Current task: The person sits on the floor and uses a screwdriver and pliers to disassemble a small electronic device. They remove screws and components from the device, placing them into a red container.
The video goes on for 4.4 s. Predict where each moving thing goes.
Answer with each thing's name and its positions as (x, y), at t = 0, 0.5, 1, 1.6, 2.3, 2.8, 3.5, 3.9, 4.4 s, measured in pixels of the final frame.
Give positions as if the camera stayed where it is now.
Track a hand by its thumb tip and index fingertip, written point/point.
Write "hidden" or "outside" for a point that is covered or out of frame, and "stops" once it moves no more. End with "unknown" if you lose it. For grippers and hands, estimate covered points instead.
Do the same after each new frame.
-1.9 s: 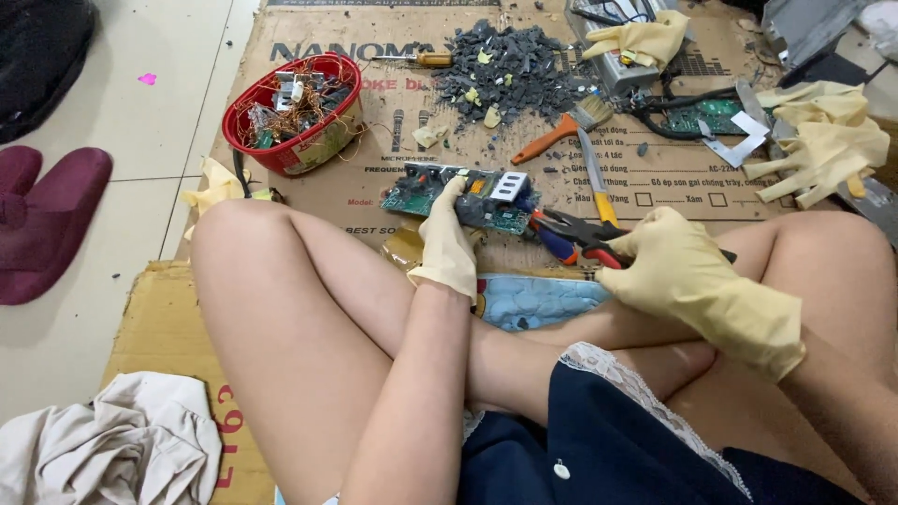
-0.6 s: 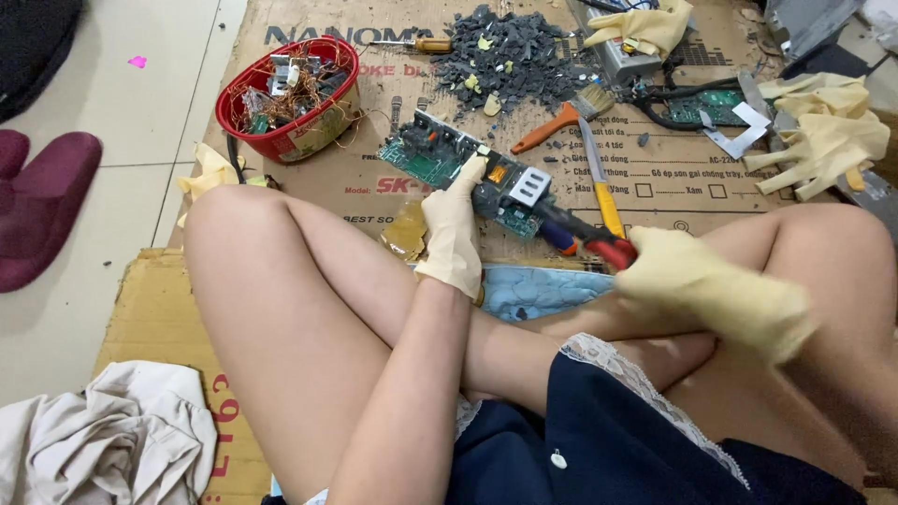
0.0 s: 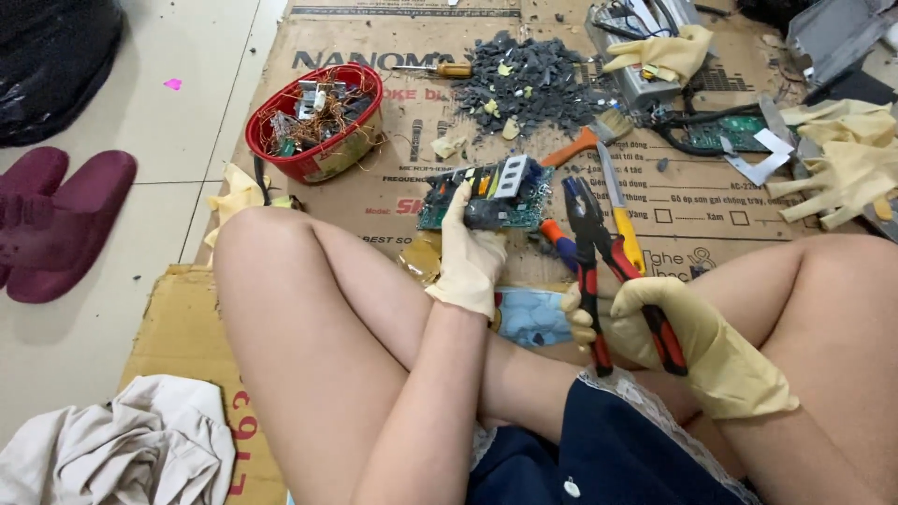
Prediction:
green circuit board with white block: (484, 196) (472, 173) (475, 224) (475, 228) (495, 228) stops
red and black pliers: (606, 260) (627, 256) (639, 250) (650, 256) (579, 271) (554, 279) (577, 279) (602, 230) (671, 241)
left hand: (465, 175)/(476, 183) (435, 162)/(449, 171) (489, 205)/(477, 225) (474, 211)/(478, 240) (509, 214)/(510, 198) (485, 206)/(494, 205) (461, 179)/(479, 199) (393, 215)/(412, 209) (421, 217)/(439, 214)
right hand: (621, 309)/(573, 303) (639, 303)/(594, 297) (610, 292)/(600, 287) (614, 292)/(587, 290) (568, 294)/(549, 301) (570, 300)/(554, 291) (562, 324)/(558, 316) (594, 276)/(598, 273) (540, 316)/(543, 316)

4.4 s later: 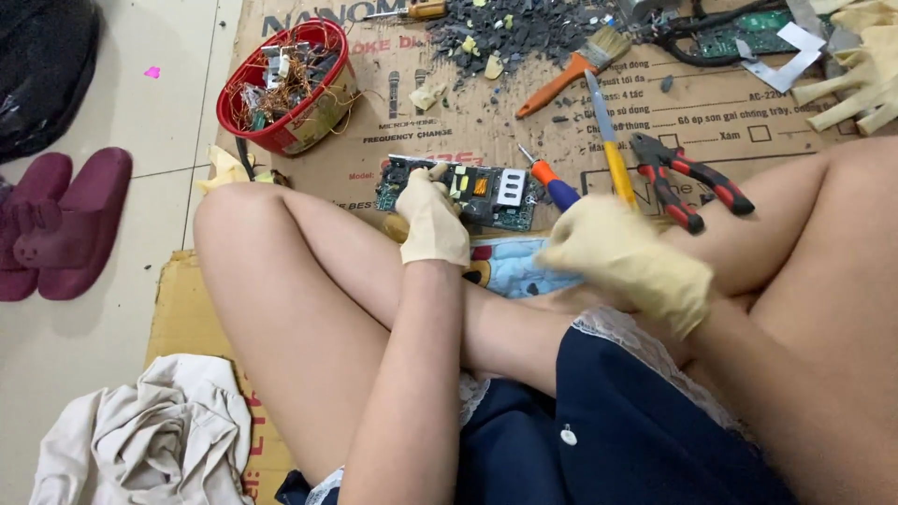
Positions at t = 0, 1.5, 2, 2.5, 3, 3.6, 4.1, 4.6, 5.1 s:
green circuit board with white block: (457, 194) (457, 194) (457, 194) (457, 194) (457, 194) (472, 191) (461, 180) (468, 175) (475, 183)
left hand: (424, 171)/(443, 165) (535, 158)/(540, 184) (542, 156)/(541, 181) (505, 143)/(520, 170) (333, 41)/(301, 18) (510, 217)/(501, 150) (533, 183)/(526, 157) (531, 172)/(531, 165) (538, 147)/(549, 112)
right hand: (549, 259)/(554, 259) (546, 166)/(554, 167) (544, 176)/(553, 162) (573, 166)/(575, 169) (584, 162)/(580, 171) (587, 188)/(605, 186) (585, 189)/(599, 185) (577, 176)/(595, 176) (539, 144)/(529, 165)

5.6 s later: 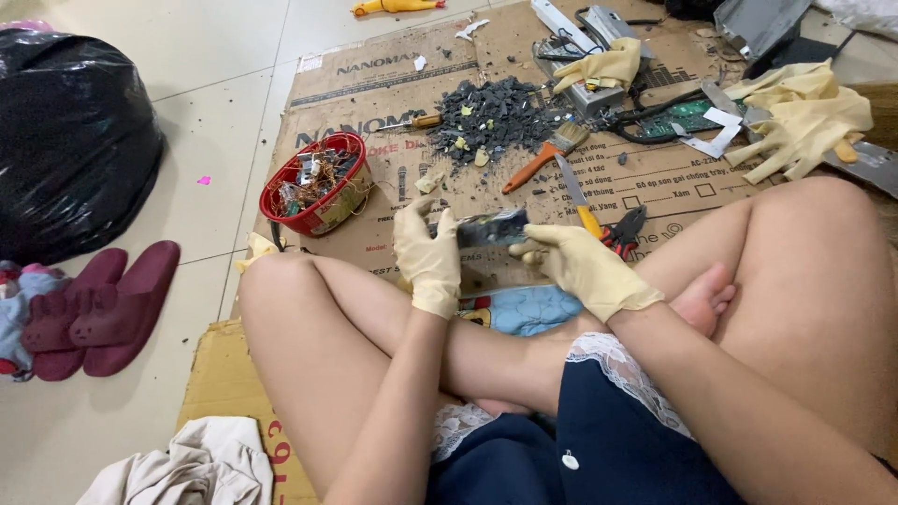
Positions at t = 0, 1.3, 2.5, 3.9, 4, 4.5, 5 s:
green circuit board with white block: (477, 229) (482, 199) (487, 250) (487, 252) (482, 255) (481, 260) (481, 248)
blue and orange screwdriver: (535, 237) (535, 237) (583, 190) (611, 226) (600, 229) (591, 238) (593, 235)
left hand: (445, 211)/(431, 199) (539, 203)/(533, 187) (548, 284)/(534, 266) (512, 291)/(514, 253) (509, 288)/(507, 256) (495, 285)/(496, 255) (501, 259)/(492, 239)
right hand: (523, 224)/(523, 230) (586, 215)/(601, 221) (574, 207)/(573, 224) (594, 222)/(586, 219) (587, 227)/(585, 223) stops

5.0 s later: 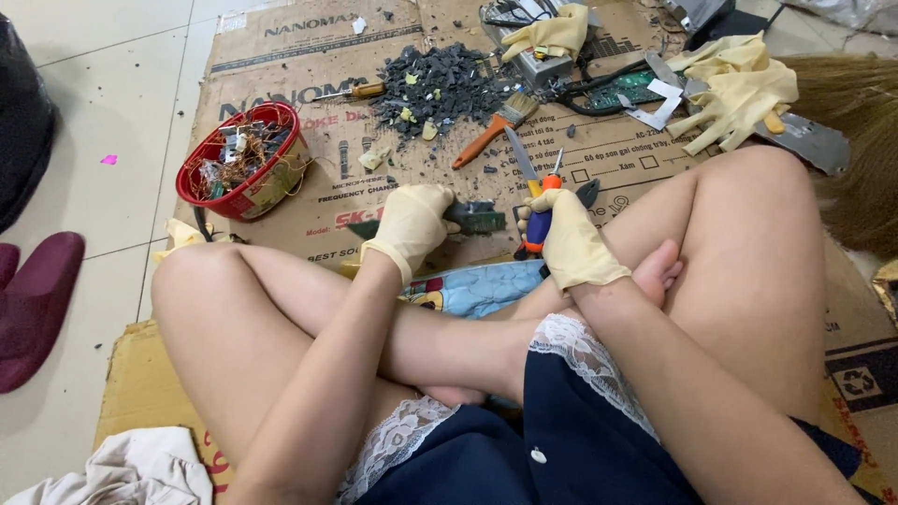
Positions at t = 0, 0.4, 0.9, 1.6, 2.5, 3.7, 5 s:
green circuit board with white block: (432, 222) (418, 230) (410, 237) (410, 235) (412, 237) stops
blue and orange screwdriver: (544, 203) (544, 204) (526, 229) (511, 227) (510, 223) (501, 211) (470, 217)
left hand: (455, 232)/(445, 212) (441, 240)/(433, 212) (462, 259)/(440, 225) (453, 244)/(431, 220) (453, 245)/(432, 221) (455, 247)/(436, 221) (463, 255)/(440, 225)
right hand: (538, 201)/(533, 196) (525, 192)/(531, 200) (523, 223)/(528, 223) (514, 223)/(503, 198) (510, 223)/(504, 202) (496, 210)/(495, 195) (460, 225)/(466, 217)

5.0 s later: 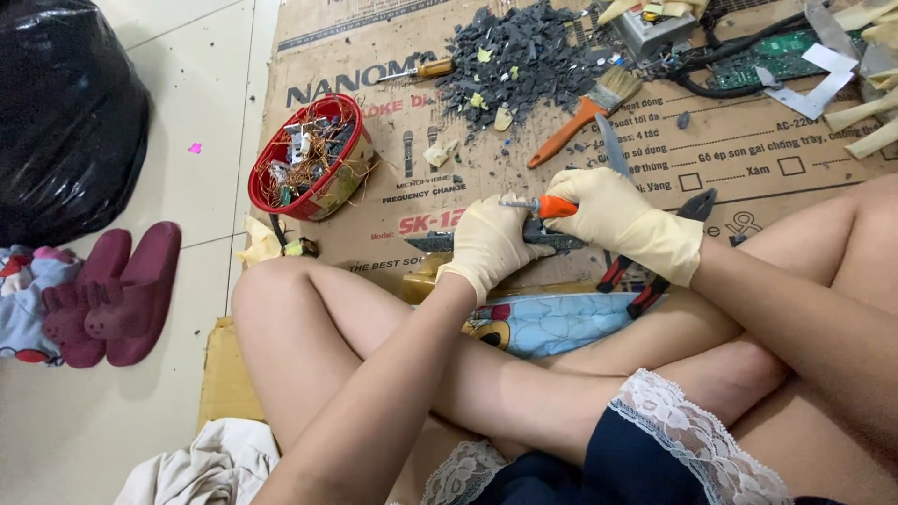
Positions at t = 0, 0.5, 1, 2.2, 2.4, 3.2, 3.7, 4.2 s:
blue and orange screwdriver: (557, 208) (554, 210) (550, 207) (552, 211) (548, 220) (545, 208) (541, 208) (546, 190)

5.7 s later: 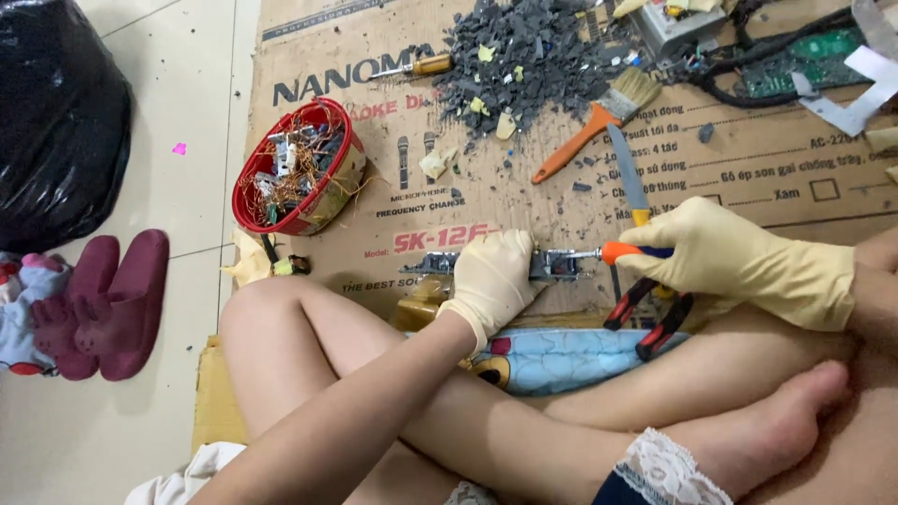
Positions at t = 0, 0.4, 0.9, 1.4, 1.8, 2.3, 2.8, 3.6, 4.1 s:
blue and orange screwdriver: (624, 254) (615, 261) (611, 257) (604, 260) (609, 258) (614, 262) (598, 255) (626, 257) (613, 273)
right hand: (633, 267)/(621, 250) (614, 269)/(613, 265) (614, 269)/(617, 266) (609, 263)/(627, 255) (607, 270)/(617, 272) (602, 250)/(628, 270) (622, 257)/(592, 229) (635, 273)/(631, 267) (615, 283)/(612, 276)

